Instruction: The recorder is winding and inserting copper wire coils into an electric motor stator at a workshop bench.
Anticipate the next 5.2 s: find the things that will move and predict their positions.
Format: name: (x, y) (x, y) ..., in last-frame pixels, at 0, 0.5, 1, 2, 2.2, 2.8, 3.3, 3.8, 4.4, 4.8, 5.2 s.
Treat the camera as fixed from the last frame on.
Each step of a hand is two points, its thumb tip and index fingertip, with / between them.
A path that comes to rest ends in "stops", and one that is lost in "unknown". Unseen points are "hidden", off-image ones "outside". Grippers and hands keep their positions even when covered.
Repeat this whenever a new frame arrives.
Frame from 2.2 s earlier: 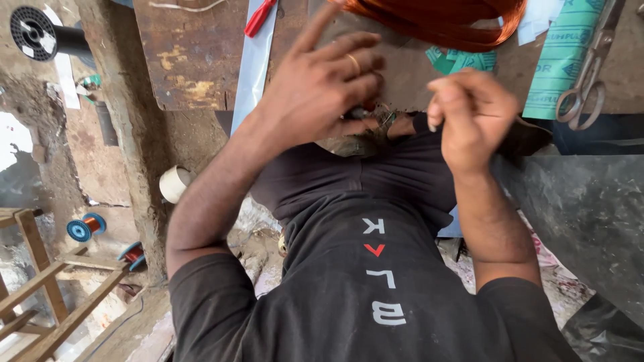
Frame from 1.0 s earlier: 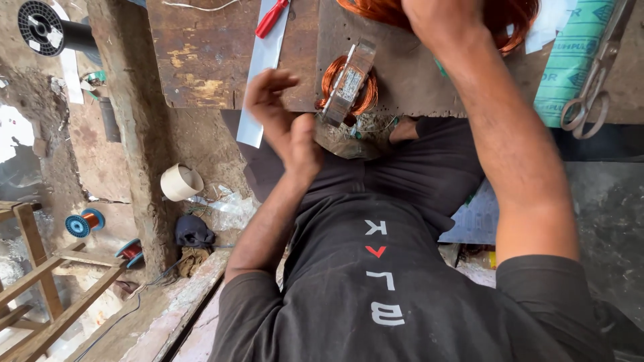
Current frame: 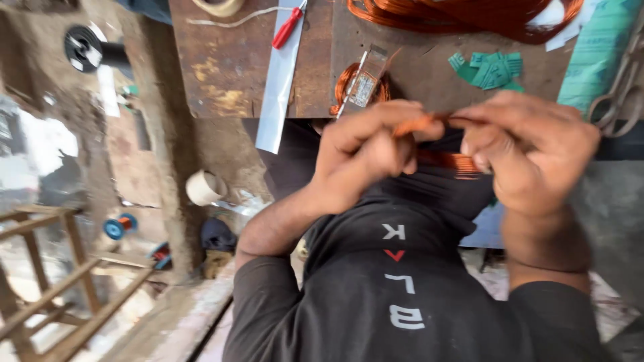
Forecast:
steel motor stator with copper windings: (363, 84) (363, 84) (363, 84) (363, 84) (363, 84) (363, 84) (358, 80) (354, 74) (362, 77) stops
long loop coil of copper wire: (443, 141) (411, 155) (419, 162) (403, 107) (401, 106) (466, 134) (420, 96) (391, 85) (386, 79) stops
left hand: (393, 144)/(422, 132) (349, 163)/(355, 164) (326, 155)/(327, 164) (358, 83)/(363, 119) (350, 76)/(361, 113) (284, 29)/(299, 39) (341, 88)/(346, 77) (334, 78)/(340, 72) (340, 75)/(333, 67) (326, 64)/(334, 54) (328, 68)/(341, 55)
right hand: (466, 124)/(457, 109) (453, 177)/(457, 162) (554, 176)/(518, 172) (406, 139)/(410, 123) (373, 147)/(381, 128) (444, 149)/(455, 147) (379, 109)/(386, 104) (364, 102)/(367, 95) (384, 90)/(388, 86) (380, 89)/(383, 81) (380, 87)/(380, 79)

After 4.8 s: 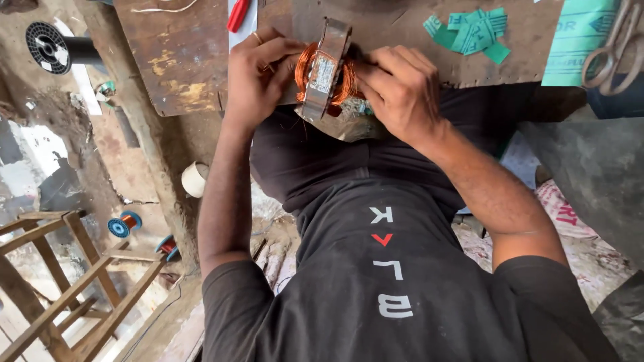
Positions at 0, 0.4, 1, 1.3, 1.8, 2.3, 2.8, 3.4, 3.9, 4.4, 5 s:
long loop coil of copper wire: (358, 66) (359, 66) (368, 91) (393, 90) (390, 91) (390, 91) (390, 91) (368, 70) (369, 68) (368, 95) (390, 91)
small green insulation paper piece: (496, 52) (496, 52) (496, 52) (493, 59) (484, 79) (405, 150) (387, 88) hidden hidden hidden hidden
left hand: (297, 56)/(304, 44) (301, 59)/(312, 43) (308, 51)/(314, 38) (307, 51)/(308, 37) (237, 78)/(228, 75) (394, 154)/(397, 136) (290, 113)/(290, 109) (307, 56)/(311, 43) (311, 64)/(317, 44) (313, 64)/(318, 47) (286, 53)/(293, 46)
right hand: (360, 76)/(362, 67) (359, 74)/(358, 66) (376, 72)/(377, 67) (488, 63)/(495, 49) (482, 92)/(493, 79) (406, 157)/(418, 138) (392, 104)/(399, 96) (352, 76)/(359, 63) (360, 79)/(362, 70) (375, 83)/(362, 68) (491, 46)/(507, 44)

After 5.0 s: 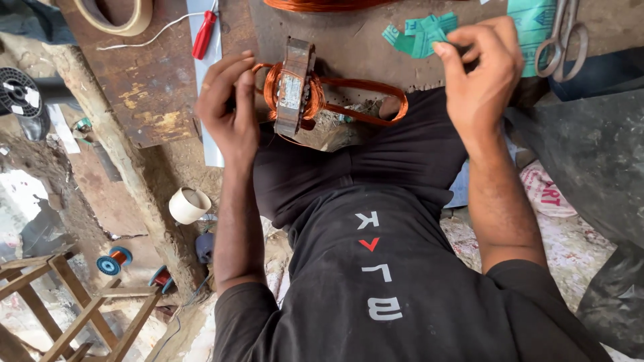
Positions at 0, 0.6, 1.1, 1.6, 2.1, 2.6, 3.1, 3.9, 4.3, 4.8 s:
long loop coil of copper wire: (357, 100) (357, 100) (357, 100) (357, 100) (357, 100) (357, 100) (352, 96) (359, 99) (363, 97) (370, 99)
small green insulation paper piece: (431, 40) (348, 156) (334, 111) (334, 113) (331, 115) hidden hidden hidden hidden hidden
left hand: (249, 73)/(255, 65) (336, 159)/(335, 146) (251, 127)/(246, 130) (269, 107)/(275, 91) (269, 106)/(276, 88) (271, 110)/(276, 94) (260, 73)/(257, 60) (269, 75)/(269, 65) (275, 80)/(273, 64) (280, 79)/(276, 75)
right hand: (440, 45)/(454, 41) (348, 162)/(351, 141) (333, 121)/(336, 108) (318, 111)/(322, 97) (316, 109)/(317, 100) (328, 119)/(323, 107) (397, 108)/(389, 104) (411, 107)/(407, 102) (425, 109)/(417, 100) (437, 111)/(437, 95)

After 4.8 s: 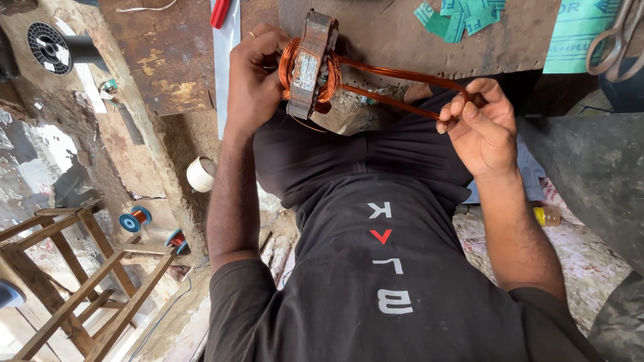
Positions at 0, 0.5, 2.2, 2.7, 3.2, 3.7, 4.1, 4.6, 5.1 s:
steel motor stator with copper windings: (311, 66) (312, 63) (314, 32) (314, 32) (314, 32) (315, 70) (311, 71) stops
long loop coil of copper wire: (397, 87) (405, 89) (388, 65) (375, 37) (384, 70) (410, 51) (383, 56) (366, 56) (363, 48)
left hand: (301, 58)/(297, 53) (298, 35)/(295, 35) unknown
right hand: (468, 106)/(471, 88) (471, 107)/(476, 102) (404, 77)/(391, 71) (393, 45)/(381, 33) (357, 91)/(356, 80) (359, 87)/(357, 75) (342, 95)/(338, 85) (334, 105)/(339, 101) (332, 98)/(336, 87)

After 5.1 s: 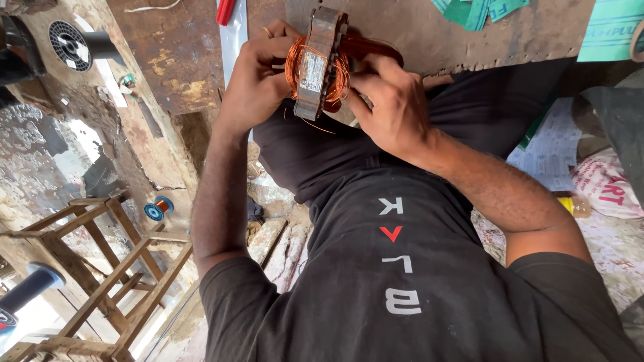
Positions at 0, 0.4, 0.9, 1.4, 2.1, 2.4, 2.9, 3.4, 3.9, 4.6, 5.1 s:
long loop coil of copper wire: (370, 50) (370, 50) (370, 48) (363, 46) (357, 42) (360, 40) (359, 49) (361, 48) (361, 55) (358, 88) (372, 81)
left hand: (311, 72)/(318, 61) (307, 70)/(310, 58) (312, 71)/(306, 64) (308, 59)/(299, 53) (306, 56)/(306, 37) (303, 55)/(308, 39) (305, 55)/(309, 45) (305, 54)/(309, 51) (293, 57)/(289, 41) (310, 70)/(321, 49) (303, 58)/(312, 51)
right hand: (342, 93)/(347, 81) (343, 93)/(350, 84) (341, 96)/(345, 81) (347, 97)/(347, 87) (353, 90)/(350, 90) (350, 83)/(344, 80) (346, 104)/(336, 91) (351, 104)/(348, 75) (372, 71)/(381, 31) (367, 68)/(361, 58) (388, 74)/(388, 67)

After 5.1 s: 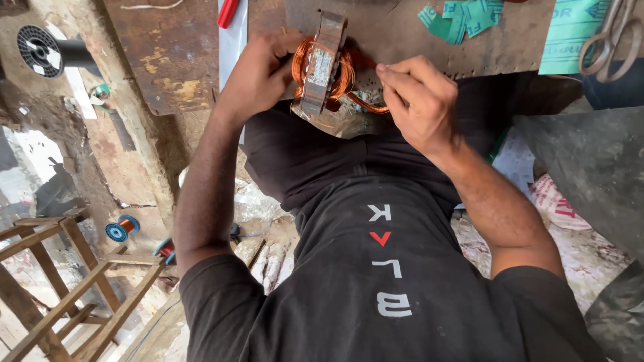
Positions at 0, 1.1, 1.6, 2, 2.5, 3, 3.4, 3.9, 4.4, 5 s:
steel motor stator with copper windings: (322, 64) (325, 66) (323, 69) (328, 66) (321, 66) (323, 67) (322, 71) (325, 71) (322, 70) (308, 79)
long loop coil of copper wire: (368, 84) (360, 84) (359, 86) (362, 83) (371, 87) (358, 60) (354, 69) (369, 99) (374, 96) (371, 62)
left hand: (305, 62)/(314, 56) (303, 54)/(310, 42) (300, 49)/(309, 38) (318, 50)/(327, 6) (310, 46)/(328, 21) (305, 58)/(307, 47) (312, 52)/(313, 48) (332, 53)/(341, 11) (346, 68)/(351, 24) (329, 62)/(311, 20)
right hand: (383, 78)/(383, 72) (359, 63)/(354, 52) (356, 67)/(353, 56) (364, 64)/(361, 57) (387, 73)/(389, 66) (351, 94)/(348, 87) (347, 112)/(339, 103) (388, 127)/(382, 110) (405, 112)/(393, 106) (426, 99)/(417, 87)

